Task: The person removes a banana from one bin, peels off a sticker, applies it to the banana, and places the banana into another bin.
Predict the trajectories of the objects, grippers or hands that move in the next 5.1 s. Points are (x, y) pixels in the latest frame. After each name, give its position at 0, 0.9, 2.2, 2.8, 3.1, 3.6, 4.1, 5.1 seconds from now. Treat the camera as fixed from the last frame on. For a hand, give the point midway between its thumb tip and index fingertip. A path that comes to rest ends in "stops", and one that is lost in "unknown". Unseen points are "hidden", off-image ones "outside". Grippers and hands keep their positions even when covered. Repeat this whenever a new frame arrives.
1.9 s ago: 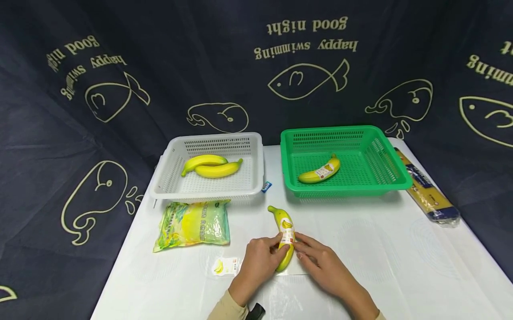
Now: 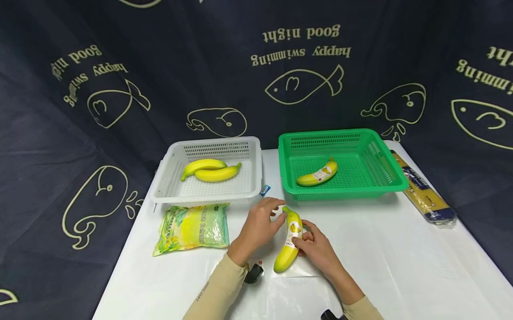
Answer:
yellow banana with sticker: (293, 238) (293, 237) (294, 240) (311, 247) (326, 253) (354, 202) (363, 165) (348, 173)
left hand: (286, 210) (303, 192) (304, 195) (301, 196) (300, 197) (299, 201) stops
right hand: (297, 231) (297, 231) (300, 232) (313, 239) (326, 241) (361, 197) (370, 161) (351, 171)

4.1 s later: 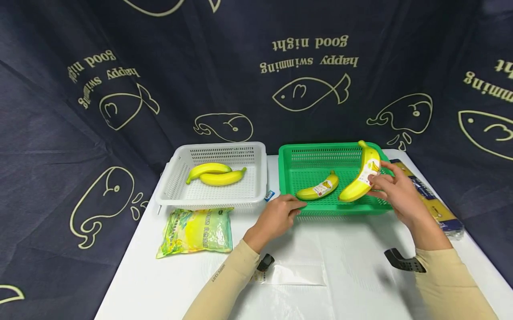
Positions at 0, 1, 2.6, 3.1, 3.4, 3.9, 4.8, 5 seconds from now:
yellow banana with sticker: (369, 172) (353, 180) (345, 185) (350, 177) (332, 166) (310, 169) stops
right hand: (377, 169) (356, 178) (345, 182) (347, 175) (331, 165) (307, 169) (307, 166) (308, 161)

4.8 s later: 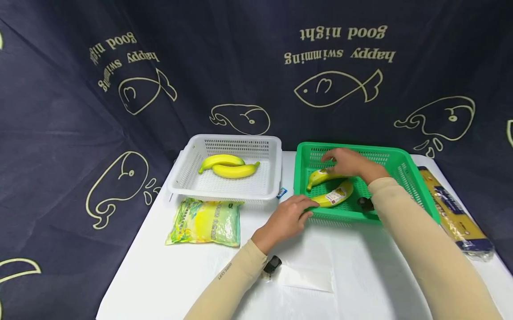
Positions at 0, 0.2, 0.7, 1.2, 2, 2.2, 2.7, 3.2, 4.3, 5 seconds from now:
left hand: (318, 211) (317, 210) (314, 211) (316, 212) (287, 191) (277, 190) (274, 193) (274, 202) (269, 209) (259, 200)
right hand: (325, 166) (328, 161) (327, 181) (324, 207) (324, 214) (323, 214) (323, 213) (324, 212) (274, 207) (272, 208)

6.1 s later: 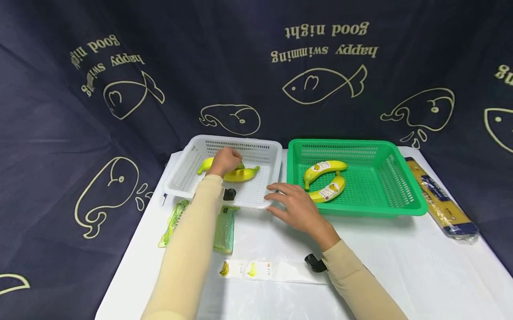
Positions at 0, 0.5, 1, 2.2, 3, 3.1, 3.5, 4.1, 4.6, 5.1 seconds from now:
plain yellow banana: (236, 175) (237, 175) (237, 175) (248, 164) (251, 206) (251, 213) (253, 228) (256, 241) (265, 242) (271, 240)
left hand: (240, 161) (243, 176) (244, 177) (248, 164) (251, 206) (252, 213) (258, 230) (262, 244) (276, 245) (283, 244)

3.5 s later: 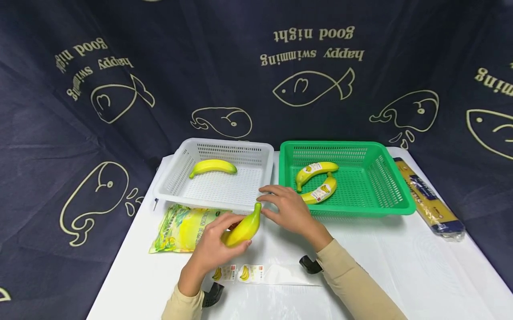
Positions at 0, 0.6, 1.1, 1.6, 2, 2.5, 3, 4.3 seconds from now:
plain yellow banana: (242, 231) (246, 244) (257, 244) (262, 243) (263, 241) stops
left hand: (249, 232) (254, 246) (268, 247) (275, 246) (267, 245) (256, 244) (256, 244) (234, 274)

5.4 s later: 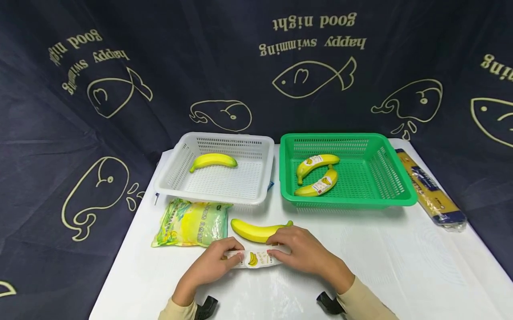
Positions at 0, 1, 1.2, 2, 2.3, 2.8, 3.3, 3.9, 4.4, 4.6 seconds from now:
banana label sticker: (261, 259) (266, 261) (265, 261) (262, 259) (262, 261) (266, 266) (253, 258) (242, 241) (247, 239) (249, 238)
white sticker backing strip: (273, 258) (283, 266) (283, 268) (281, 268) (282, 272) (285, 281) (278, 274) (312, 261) (335, 249) (331, 250)
left hand: (246, 258) (253, 256) (258, 262) (250, 258) (250, 260) (253, 264) (239, 257) (228, 245) (235, 245) (238, 243)
right hand: (269, 251) (272, 257) (271, 257) (271, 253) (272, 258) (267, 254) (273, 263) (317, 247) (346, 244) (339, 250)

